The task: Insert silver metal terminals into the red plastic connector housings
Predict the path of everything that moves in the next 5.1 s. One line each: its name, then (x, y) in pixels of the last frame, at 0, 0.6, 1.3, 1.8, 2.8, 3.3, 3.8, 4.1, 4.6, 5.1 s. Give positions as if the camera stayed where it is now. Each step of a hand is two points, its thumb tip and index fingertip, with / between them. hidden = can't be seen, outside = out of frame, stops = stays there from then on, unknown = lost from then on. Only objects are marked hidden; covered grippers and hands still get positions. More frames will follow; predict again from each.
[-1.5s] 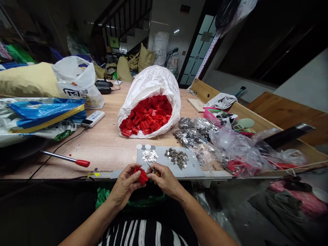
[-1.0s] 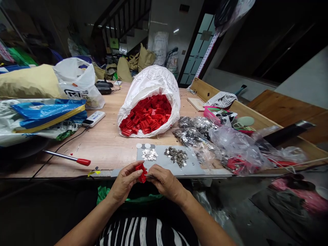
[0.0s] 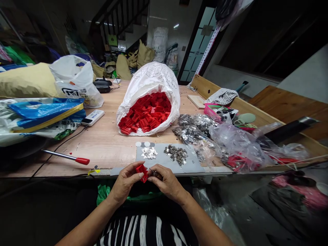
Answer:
red plastic connector housing: (142, 173) (142, 169) (143, 167) (143, 167) (140, 174) (138, 172) (138, 172) (137, 173) (139, 190) hidden
small screwdriver-like pick tool: (154, 174) (154, 167) (151, 172) (150, 172) (148, 172) (146, 171) (145, 171) (145, 172) (166, 155) (166, 148)
left hand: (144, 173)/(144, 162) (145, 174)/(145, 165) (146, 172)/(149, 162) (146, 172)/(148, 163) (137, 167)/(141, 168) (135, 168)/(138, 166) (134, 169)/(138, 168) (135, 170)/(138, 169) (140, 188)/(139, 189) (146, 175)/(149, 175)
right hand: (149, 178)/(148, 176) (155, 170)/(150, 168) (153, 173)/(149, 171) (152, 172)/(147, 171) (148, 173)/(141, 169) (145, 175)/(140, 166) (144, 175)/(139, 168) (144, 173)/(139, 170) (164, 155)/(162, 155) (167, 150)/(164, 149)

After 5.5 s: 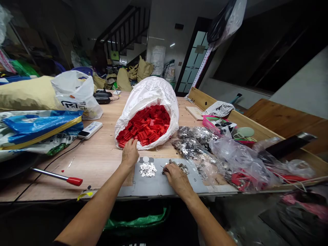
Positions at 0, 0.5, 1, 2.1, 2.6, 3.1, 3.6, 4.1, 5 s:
red plastic connector housing: hidden hidden (137, 144) (136, 192) (141, 194) (142, 197) (141, 203) (142, 206) (143, 210)
small screwdriver-like pick tool: (165, 169) (172, 178) (165, 177) (163, 187) (160, 193) (160, 194) (154, 195) stops
left hand: (136, 149)/(139, 140) (136, 142)/(139, 143) (142, 142)/(143, 141) (141, 191)/(138, 180) (142, 196)/(143, 182) (141, 194)/(145, 186) (140, 195)/(145, 194) (140, 197)/(142, 195) (143, 198)/(143, 201)
right hand: (167, 172)/(164, 171) (173, 181)/(168, 178) (165, 179)/(164, 180) (158, 187)/(159, 189) (153, 193)/(151, 193) (153, 194)/(151, 193) (151, 197)/(147, 196) (150, 199)/(146, 199) (148, 201)/(151, 200)

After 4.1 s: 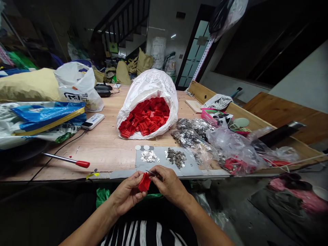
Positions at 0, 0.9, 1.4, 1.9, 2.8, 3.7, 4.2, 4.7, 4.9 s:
red plastic connector housing: (145, 182) (145, 185) (147, 178) (147, 187) (142, 178) (140, 172) (143, 175) (142, 174) (140, 172)
small screwdriver-like pick tool: (155, 175) (156, 174) (159, 171) (159, 180) (156, 154) (156, 162) (153, 172) (155, 171) (155, 171)
left hand: (143, 176)/(144, 175) (146, 176)/(146, 179) (145, 176)/(148, 169) (147, 190)/(152, 181) (142, 182)/(139, 174) (141, 175)/(142, 164) (143, 180)/(147, 168) (143, 176)/(143, 163) (142, 175)/(142, 164)
right hand: (151, 177)/(148, 177) (150, 179)/(153, 178) (152, 175)/(156, 174) (151, 184)/(153, 178) (156, 155)/(154, 154) (151, 165)/(151, 165) (149, 174)/(148, 170) (151, 172)/(151, 170) (153, 172)/(150, 171)

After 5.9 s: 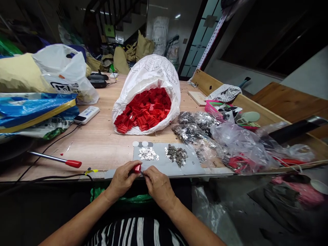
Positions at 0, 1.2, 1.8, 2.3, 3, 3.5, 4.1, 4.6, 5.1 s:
red plastic connector housing: (137, 168) (137, 170) (137, 171) (138, 169) (135, 175) (137, 178) (141, 181) (137, 191) hidden
small screwdriver-like pick tool: (144, 174) (143, 175) (144, 174) (144, 174) (147, 180) (146, 177) (149, 181) (160, 164) (161, 156)
left hand: (138, 172)/(141, 163) (137, 174)/(142, 165) (138, 176)/(142, 168) (139, 174)/(143, 165) (134, 173)/(135, 169) (134, 172)/(137, 172) (137, 177)/(138, 178) (139, 189)/(138, 192) (138, 176)/(138, 177)
right hand: (146, 175)/(141, 175) (146, 176)/(142, 176) (146, 176)/(142, 174) (146, 176)/(141, 175) (149, 181)/(144, 167) (144, 181)/(140, 173) (141, 186)/(143, 179) (155, 168)/(155, 165) (160, 158)/(159, 160)

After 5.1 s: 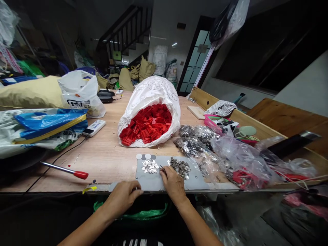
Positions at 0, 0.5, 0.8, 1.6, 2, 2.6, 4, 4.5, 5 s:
red plastic connector housing: hidden hidden (132, 140) (136, 172) (139, 182) (140, 184) stops
small screwdriver-like pick tool: (163, 169) (164, 172) (164, 171) (158, 174) (151, 179) (158, 178) (163, 167) (162, 164) (157, 178)
left hand: (141, 189)/(141, 191) (132, 144)/(132, 137) (135, 144)/(135, 137) (139, 177)/(138, 166) (142, 186)/(143, 173) (141, 188)/(143, 176) (142, 189)/(141, 180) (139, 186)/(138, 177) (140, 184)/(140, 173)
right hand: (162, 171)/(162, 173) (163, 172)/(162, 171) (164, 172)/(162, 170) (155, 175)/(154, 175) (148, 179)/(144, 180) (150, 179)/(151, 179) (160, 171)/(159, 170) (162, 167)/(160, 167) (152, 181)/(150, 179)

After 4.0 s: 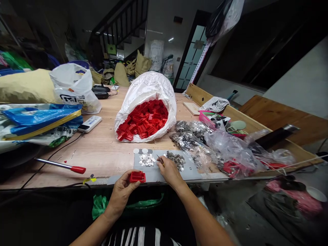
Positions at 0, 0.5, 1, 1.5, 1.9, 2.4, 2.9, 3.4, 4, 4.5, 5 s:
red plastic connector housing: (137, 177) (136, 176) (137, 176) (140, 178) (140, 175) (141, 172) (141, 172) (140, 174) (140, 181) (139, 182) (135, 198)
small screwdriver-like pick tool: (160, 160) (159, 157) (155, 170) (152, 182) (155, 175) (150, 176) (148, 177) (149, 176) (148, 181) (151, 175) (153, 170)
left hand: (140, 181)/(139, 172) (137, 178)/(137, 170) (139, 175)/(138, 166) (142, 179)/(142, 166) (143, 180)/(143, 168) (144, 176)/(147, 164) (144, 176)/(147, 165) (143, 178)/(145, 168) (137, 175)/(139, 175) (136, 175)/(140, 176) (138, 198)/(139, 199)
right hand: (157, 163)/(156, 163) (159, 160)/(158, 160) (150, 172)/(148, 171) (148, 186)/(144, 186) (154, 178)/(148, 174) (151, 178)/(148, 177) (151, 177)/(148, 177) (151, 178)/(147, 175) (147, 186)/(141, 176) (147, 181)/(140, 177) (153, 170)/(150, 170)

